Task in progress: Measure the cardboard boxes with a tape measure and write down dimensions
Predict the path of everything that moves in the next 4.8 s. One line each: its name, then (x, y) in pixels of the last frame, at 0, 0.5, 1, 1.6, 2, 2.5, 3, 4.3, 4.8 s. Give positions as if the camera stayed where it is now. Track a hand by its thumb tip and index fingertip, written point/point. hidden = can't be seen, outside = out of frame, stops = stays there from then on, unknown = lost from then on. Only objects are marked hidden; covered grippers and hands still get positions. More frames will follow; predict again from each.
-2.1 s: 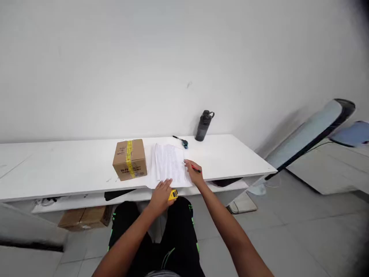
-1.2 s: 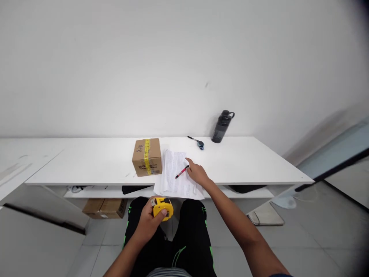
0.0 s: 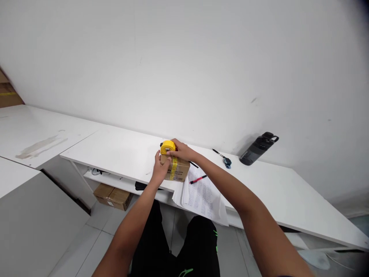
yellow tape measure: (168, 147) (196, 152) (192, 151) (173, 142) (195, 163) (193, 158) (177, 146) (199, 170) (200, 170)
left hand: (170, 157)/(160, 151) (170, 157)/(163, 149) (172, 158)/(164, 152) (167, 155)/(158, 147) (169, 156)/(161, 148) (169, 155)/(161, 148) (169, 156)/(161, 149) (182, 153)/(180, 146) (182, 153)/(180, 146)
right hand: (168, 153)/(169, 146) (195, 159)/(195, 153) (192, 157)/(193, 151) (170, 144)/(175, 142) (192, 168)/(198, 163) (189, 161)/(196, 158) (174, 150)/(179, 146) (194, 175)/(201, 169) (194, 175)/(202, 169)

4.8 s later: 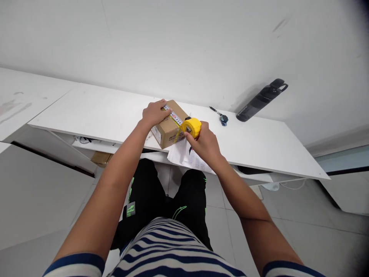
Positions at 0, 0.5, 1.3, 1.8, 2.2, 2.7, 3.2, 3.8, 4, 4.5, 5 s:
small cardboard box with yellow tape: (169, 125) (169, 126) (169, 126) (167, 126) (166, 135) (161, 126) (154, 137) (155, 132) (155, 132) (156, 132) (155, 136)
yellow tape measure: (192, 128) (191, 128) (191, 128) (187, 124) (170, 107) (177, 95) (145, 114) (178, 117) (185, 118) stops
left hand: (172, 111)/(169, 103) (172, 112)/(169, 103) (172, 111)/(167, 102) (169, 110)/(165, 101) (161, 106)/(163, 101) (150, 115)/(142, 100) (137, 129)/(131, 119) (145, 130)/(137, 119) stops
right hand: (186, 134)/(194, 126) (186, 134)/(194, 127) (186, 134)/(194, 128) (183, 130)/(191, 124) (166, 113)/(174, 108) (172, 100)/(178, 93) (145, 120)/(144, 108) (178, 124)/(175, 115) (187, 127)/(184, 119) (186, 127)/(182, 111) (145, 131)/(136, 124)

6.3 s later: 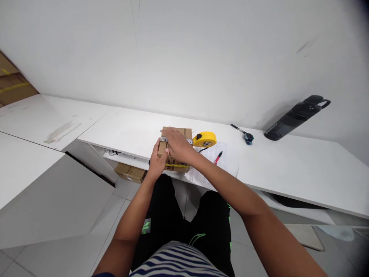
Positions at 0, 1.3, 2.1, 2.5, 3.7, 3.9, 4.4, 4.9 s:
small cardboard box with yellow tape: (175, 151) (175, 151) (176, 148) (175, 132) stops
yellow tape measure: (205, 139) (205, 139) (203, 138) (197, 138) (231, 147) (235, 148) stops
red pen: (218, 158) (218, 158) hidden hidden (243, 137) (245, 138) stops
left hand: (168, 148)/(160, 138) (168, 148)/(160, 138) (166, 148)/(160, 138) (180, 164)/(161, 142) unknown
right hand: (168, 145)/(160, 135) (168, 144)/(161, 140) (203, 146)/(207, 129) (196, 147)/(203, 127) (243, 127)/(235, 133) (238, 129)/(235, 136) (235, 133)/(236, 139) (236, 133)/(238, 139)

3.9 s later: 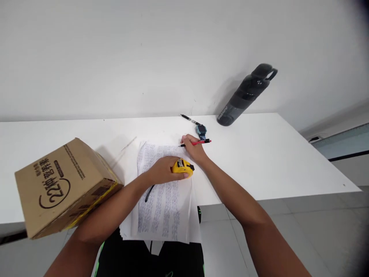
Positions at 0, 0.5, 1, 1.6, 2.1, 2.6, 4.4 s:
small cardboard box with yellow tape: (66, 189) (66, 189) (66, 189) (66, 189) (66, 189) (66, 189) (81, 201)
yellow tape measure: (183, 167) (185, 168) (185, 168) (185, 168) (185, 168) hidden (51, 196)
red pen: (196, 142) (198, 142) (198, 142) (201, 141) (201, 141) (200, 139) (160, 174)
right hand: (183, 137)/(184, 145) (183, 141)/(185, 149) (183, 141)/(187, 149) (184, 140)/(188, 149) (185, 140)/(188, 149) (186, 140)/(189, 149) outside/(34, 196)

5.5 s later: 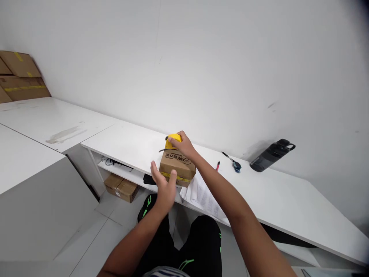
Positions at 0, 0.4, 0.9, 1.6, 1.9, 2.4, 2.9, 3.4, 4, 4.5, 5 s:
yellow tape measure: (173, 141) (170, 146) (172, 151) (204, 157) (209, 160) (207, 159) (207, 160) (193, 156) (178, 146) (194, 150) (181, 139)
right hand: (170, 138)/(176, 138) (167, 145)/(171, 142) (169, 152)/(171, 146) (202, 158)/(206, 156) (208, 161)/(211, 157) (205, 162)/(208, 155) (203, 165)/(208, 155) (189, 161)/(194, 152) (175, 151)/(182, 143) (191, 150)/(193, 148) (179, 139)/(182, 140)

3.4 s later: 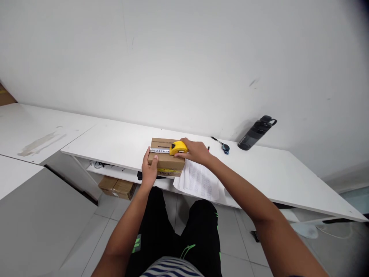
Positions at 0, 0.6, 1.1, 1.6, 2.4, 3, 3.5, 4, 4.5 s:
small cardboard box with yellow tape: (167, 158) (163, 161) (164, 169) (162, 156) (160, 160) (161, 161) (155, 157) (156, 158) (163, 161)
yellow tape measure: (178, 148) (162, 140) (178, 142) (164, 133) (150, 141) (152, 141) (146, 133) (146, 133) (151, 147)
left hand: (155, 155)/(150, 147) (152, 166)/(144, 156) (143, 163)/(145, 160) (149, 144)/(146, 142) (150, 154)/(143, 144) (150, 153)/(143, 145) (156, 160)/(151, 153) (158, 161)/(155, 157) (154, 159)/(143, 148)
right hand: (175, 154)/(179, 144) (159, 146)/(166, 136) (174, 142)/(177, 140) (161, 133)/(165, 133) (147, 147)/(150, 132) (149, 146)/(152, 133) (144, 135)/(146, 126) (144, 136)/(146, 131) (151, 153)/(149, 143)

